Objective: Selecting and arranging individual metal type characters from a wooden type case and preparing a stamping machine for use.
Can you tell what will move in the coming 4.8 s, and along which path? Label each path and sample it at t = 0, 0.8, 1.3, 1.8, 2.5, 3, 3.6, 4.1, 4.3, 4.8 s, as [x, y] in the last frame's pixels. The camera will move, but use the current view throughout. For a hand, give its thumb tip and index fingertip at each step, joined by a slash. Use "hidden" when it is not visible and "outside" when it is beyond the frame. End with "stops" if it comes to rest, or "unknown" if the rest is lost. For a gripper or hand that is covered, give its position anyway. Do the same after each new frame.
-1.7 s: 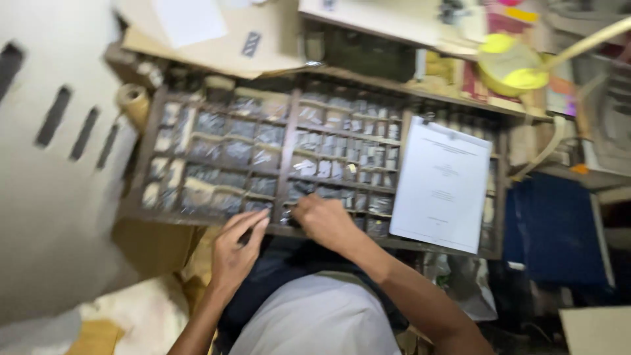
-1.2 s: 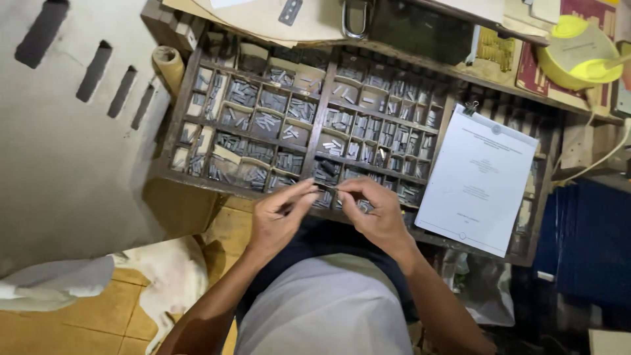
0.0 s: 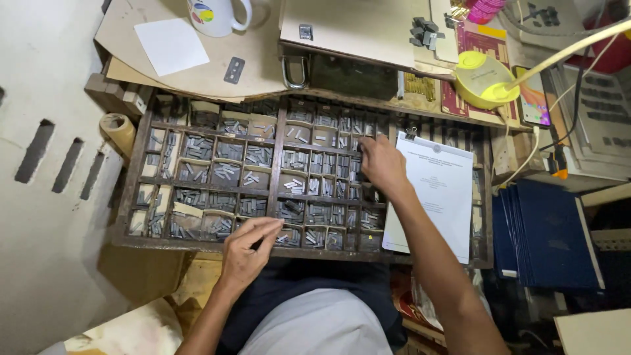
small metal type pieces: hidden hidden hidden [350, 210] [338, 219] [334, 222] [338, 51] [318, 32] stops
left hand: [278, 230]/[284, 223] [278, 226]/[284, 217] [291, 224]/[297, 216] [340, 220]/[349, 206] [336, 222]/[338, 204] [317, 238]/[330, 222] [284, 212]/[278, 186] [294, 70]/[289, 27] [299, 67]/[299, 25] [301, 66]/[300, 25]
right hand: [366, 152]/[360, 144] [362, 149]/[355, 147] [372, 166]/[369, 164] [359, 213]/[359, 207] [351, 221]/[343, 216] [333, 228]/[328, 228] [343, 62]/[344, 64] [324, 45]/[324, 39] [321, 44]/[320, 24] [310, 35]/[309, 9]

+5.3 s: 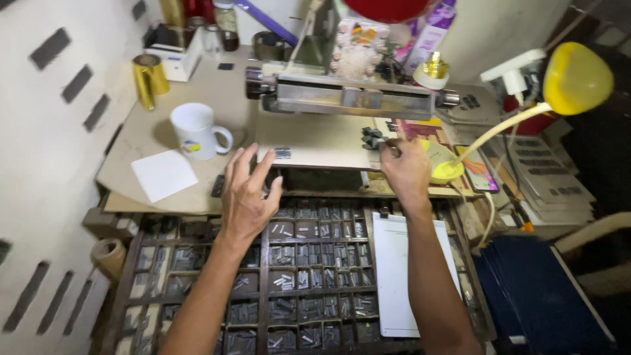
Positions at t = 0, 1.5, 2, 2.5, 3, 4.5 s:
left hand: [278, 179]/[273, 151] [271, 177]/[274, 156] [281, 180]/[270, 159] [258, 304]/[249, 282] [234, 329]/[244, 312] [297, 306]/[290, 298]
right hand: [383, 149]/[387, 147] [301, 159]/[296, 151] [341, 317]/[337, 312] [344, 322]/[341, 317] [335, 319]/[331, 314] [318, 281]/[313, 274]

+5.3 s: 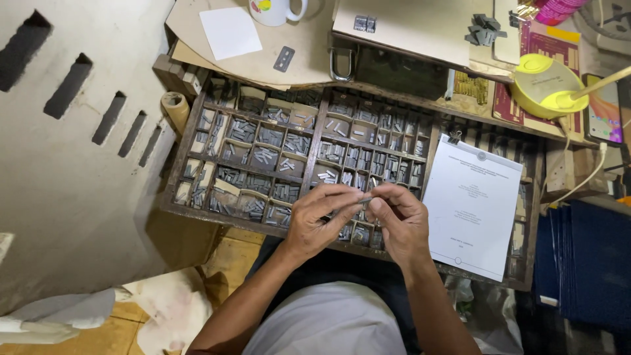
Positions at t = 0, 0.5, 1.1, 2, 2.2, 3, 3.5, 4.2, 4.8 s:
small metal type pieces: [363, 200] [351, 198] [368, 124] [382, 106] hidden hidden hidden hidden [308, 220]
left hand: [359, 201]/[362, 196] [329, 212]/[348, 199] [311, 202]/[302, 172] [252, 234]/[247, 224] [251, 236]/[245, 225] [235, 242]/[238, 233] [231, 241]/[234, 232] [230, 243]/[236, 232] [298, 229]/[302, 224]
right hand: [373, 202]/[374, 190] [350, 205]/[345, 201] [371, 128]/[369, 127] [388, 105]/[387, 98] [311, 185]/[308, 182] [251, 200]/[253, 204] [254, 202]/[259, 203] [264, 199]/[260, 197] [323, 226]/[320, 211]

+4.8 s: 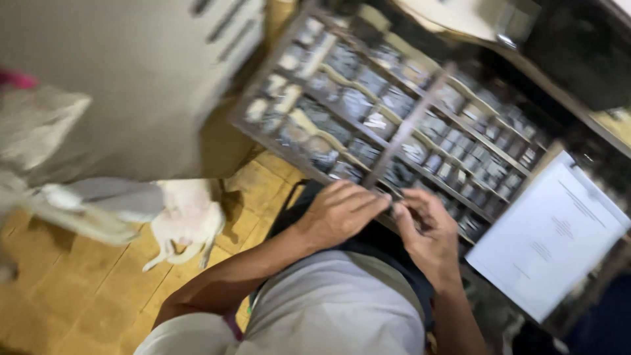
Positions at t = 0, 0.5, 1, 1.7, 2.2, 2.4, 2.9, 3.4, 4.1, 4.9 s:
small metal type pieces: [391, 198] [433, 210] [438, 216] [450, 216] [449, 219] [445, 221] outside outside outside hidden
left hand: [382, 207]/[389, 202] [426, 209]/[435, 204] [433, 216]/[438, 211] [443, 215]/[454, 207] [451, 222]/[462, 214] [434, 223]/[442, 218] [459, 147]/[472, 116] [568, 42]/outside [561, 31]/outside [551, 34]/outside
right hand: [399, 209]/[403, 191] [435, 218]/[447, 200] [442, 224]/[455, 208] [454, 219]/[465, 208] [451, 221]/[461, 207] [447, 223]/[456, 211] outside outside outside outside

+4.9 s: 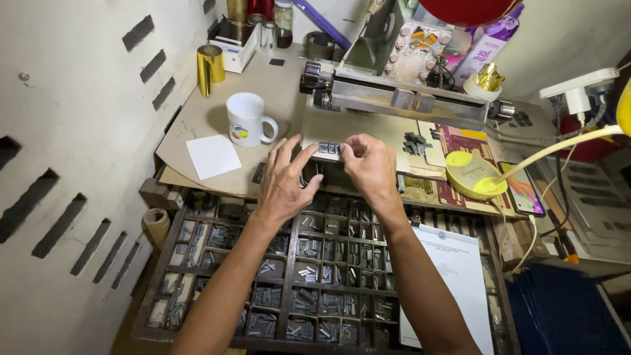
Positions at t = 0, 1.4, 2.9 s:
left hand: [319, 178]/[317, 145] [317, 175]/[311, 148] [278, 292]/[280, 284]
right hand: [340, 150]/[340, 147] [330, 161]/[329, 148] [332, 275]/[336, 276]

